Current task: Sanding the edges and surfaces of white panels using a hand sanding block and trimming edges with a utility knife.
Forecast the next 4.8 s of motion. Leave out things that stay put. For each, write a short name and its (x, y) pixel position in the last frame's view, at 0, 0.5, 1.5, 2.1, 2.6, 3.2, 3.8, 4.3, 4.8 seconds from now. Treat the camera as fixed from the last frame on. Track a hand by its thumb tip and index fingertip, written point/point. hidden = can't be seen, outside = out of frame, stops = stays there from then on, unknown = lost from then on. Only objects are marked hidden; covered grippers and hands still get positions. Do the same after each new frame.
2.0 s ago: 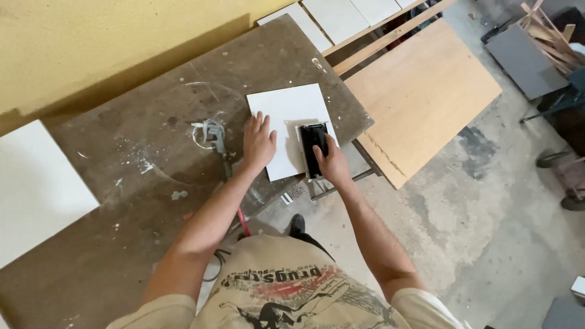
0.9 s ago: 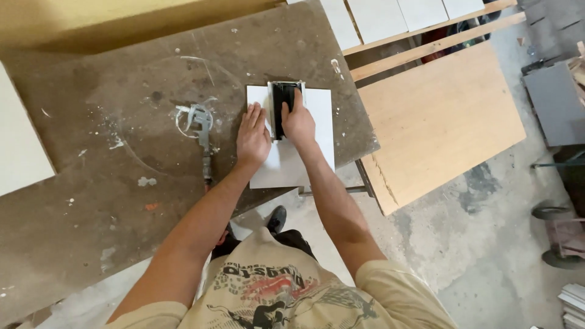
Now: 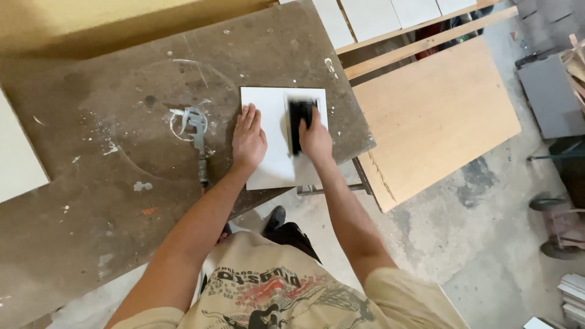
black hand sanding block: (304, 126) (315, 122) (319, 116) (314, 138) (296, 144) (287, 165) (275, 123) (279, 116) (297, 106)
left hand: (260, 127)/(259, 110) (260, 128)/(260, 112) (260, 127)/(260, 111) (258, 127)/(257, 110) (258, 126)/(257, 110) (259, 126)/(248, 107) stops
right hand: (304, 121)/(314, 110) (313, 118)/(324, 108) (321, 109)/(332, 98) (314, 134)/(324, 123) (295, 142)/(305, 129) (284, 164)/(293, 149) (272, 119)/(283, 108) (278, 111)/(288, 99) (296, 101)/(306, 89)

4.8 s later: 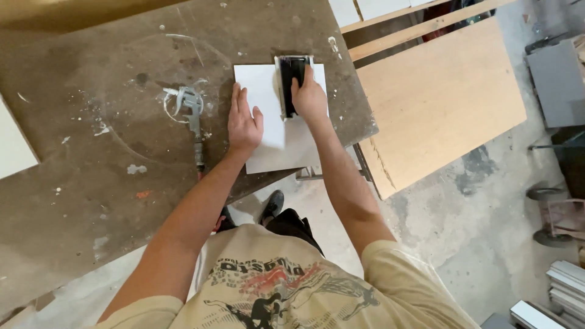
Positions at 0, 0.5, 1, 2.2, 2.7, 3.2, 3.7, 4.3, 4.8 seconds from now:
black hand sanding block: (295, 87) (308, 89) (316, 97) (319, 119) (286, 157) (320, 97) (323, 112) (360, 109) (364, 123)
left hand: (254, 107)/(245, 89) (254, 106)/(244, 88) (252, 106)/(242, 88) (250, 108)/(243, 90) (252, 106)/(245, 88) (254, 106)/(244, 87) (253, 106)/(243, 87) (253, 106)/(245, 87) (277, 76)/(272, 56)
right hand: (295, 80)/(306, 68) (309, 84)/(320, 72) (315, 94)/(327, 83) (318, 109)/(326, 102) (284, 152)/(294, 141) (323, 85)/(332, 80) (325, 99)/(331, 97) (366, 93)/(371, 97) (305, 177)/(310, 169)

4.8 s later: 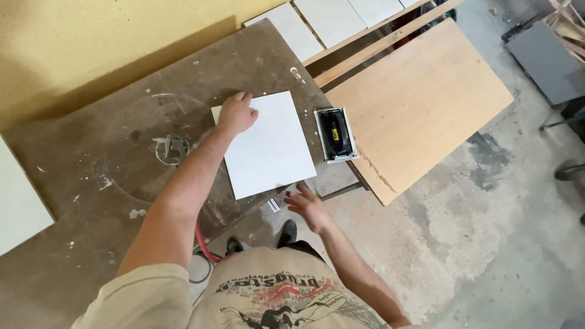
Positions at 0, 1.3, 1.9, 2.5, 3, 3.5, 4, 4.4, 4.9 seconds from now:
black hand sanding block: (335, 134) (337, 134) (289, 174) (279, 152) (277, 140) (280, 131) (292, 121) (298, 136) (293, 123)
left hand: (256, 112)/(250, 96) (249, 177)/(248, 178) (245, 137)/(236, 122) (249, 137)/(240, 123) stops
right hand: (291, 192)/(299, 186) (314, 115)/(323, 100) (287, 172)/(292, 152) (276, 147)/(282, 129) (274, 135)/(281, 118) (276, 126)/(284, 109) (288, 115)/(296, 98) (292, 132)/(301, 116) (288, 119)/(296, 102)

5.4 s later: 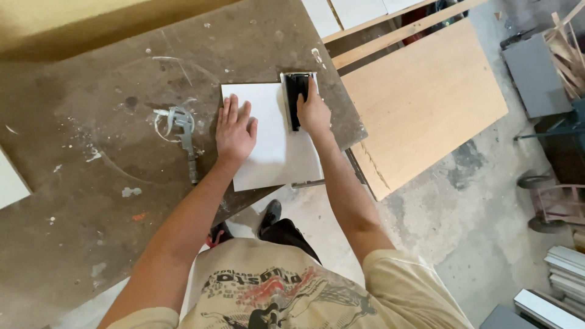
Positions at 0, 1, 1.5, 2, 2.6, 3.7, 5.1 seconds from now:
black hand sanding block: (301, 101) (299, 115) (281, 138) (300, 99) (289, 97) (330, 169) (332, 172)
left hand: (257, 119)/(249, 102) (256, 118)/(249, 102) (250, 118)/(240, 97) (245, 115)/(230, 95) (245, 117)/(223, 94) (255, 117)/(242, 98) (249, 123)/(240, 100)
right hand: (301, 97)/(311, 79) (297, 113)/(309, 95) (279, 135)/(290, 118) (300, 95)/(308, 77) (289, 92)/(293, 77) (328, 176)/(325, 159) (332, 173)/(333, 158)

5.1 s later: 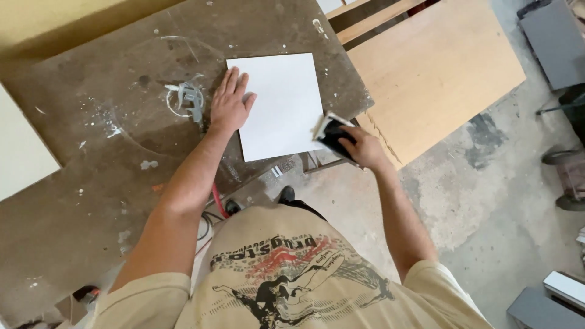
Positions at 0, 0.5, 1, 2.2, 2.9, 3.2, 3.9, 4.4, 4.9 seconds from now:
black hand sanding block: (341, 140) (272, 87) (316, 59) (312, 87) (300, 140) (279, 86) (313, 71) (281, 142) (179, 159)
left hand: (256, 96)/(246, 75) (269, 128)/(255, 112) (269, 128)/(256, 112) (267, 128)/(254, 112) (265, 125)/(251, 108) (269, 127)/(243, 109) (271, 128)/(253, 111) (247, 125)/(237, 107) (145, 155)/(129, 144)
right hand: (340, 141)/(340, 126) (262, 79)/(265, 69) (297, 49)/(304, 46) (310, 72)/(317, 61) (298, 128)/(305, 116) (273, 70)/(281, 58) (311, 55)/(316, 44) (274, 131)/(282, 116) (154, 159)/(163, 135)

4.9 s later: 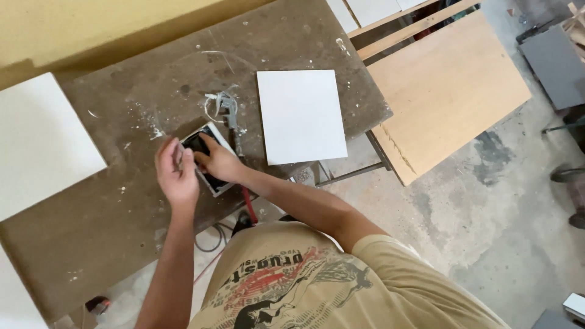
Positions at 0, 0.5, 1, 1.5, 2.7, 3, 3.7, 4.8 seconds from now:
white square panel: (302, 116) (302, 116) (302, 116) (301, 115) (312, 109) (311, 110) (303, 113) (302, 112)
black hand sanding block: (210, 159) (197, 158) (173, 170) stops
gray air blow gun with red hose: (230, 111) (229, 111) (334, 176) (297, 189) (350, 169) (355, 166) (348, 117) (293, 116)
left hand: (186, 151)/(173, 140) (227, 171)/(218, 163) (227, 169)/(234, 164) (281, 158)/(276, 135) (344, 155)/(340, 128) (350, 153)/(353, 133) (340, 110)/(342, 82) (284, 104)/(263, 77)
right hand: (190, 157)/(198, 136) (225, 127)/(240, 119) (320, 185)/(319, 155) (294, 194)/(300, 191) (343, 173)/(347, 178) (348, 170)/(351, 173) (341, 121)/(343, 128) (290, 122)/(299, 131)

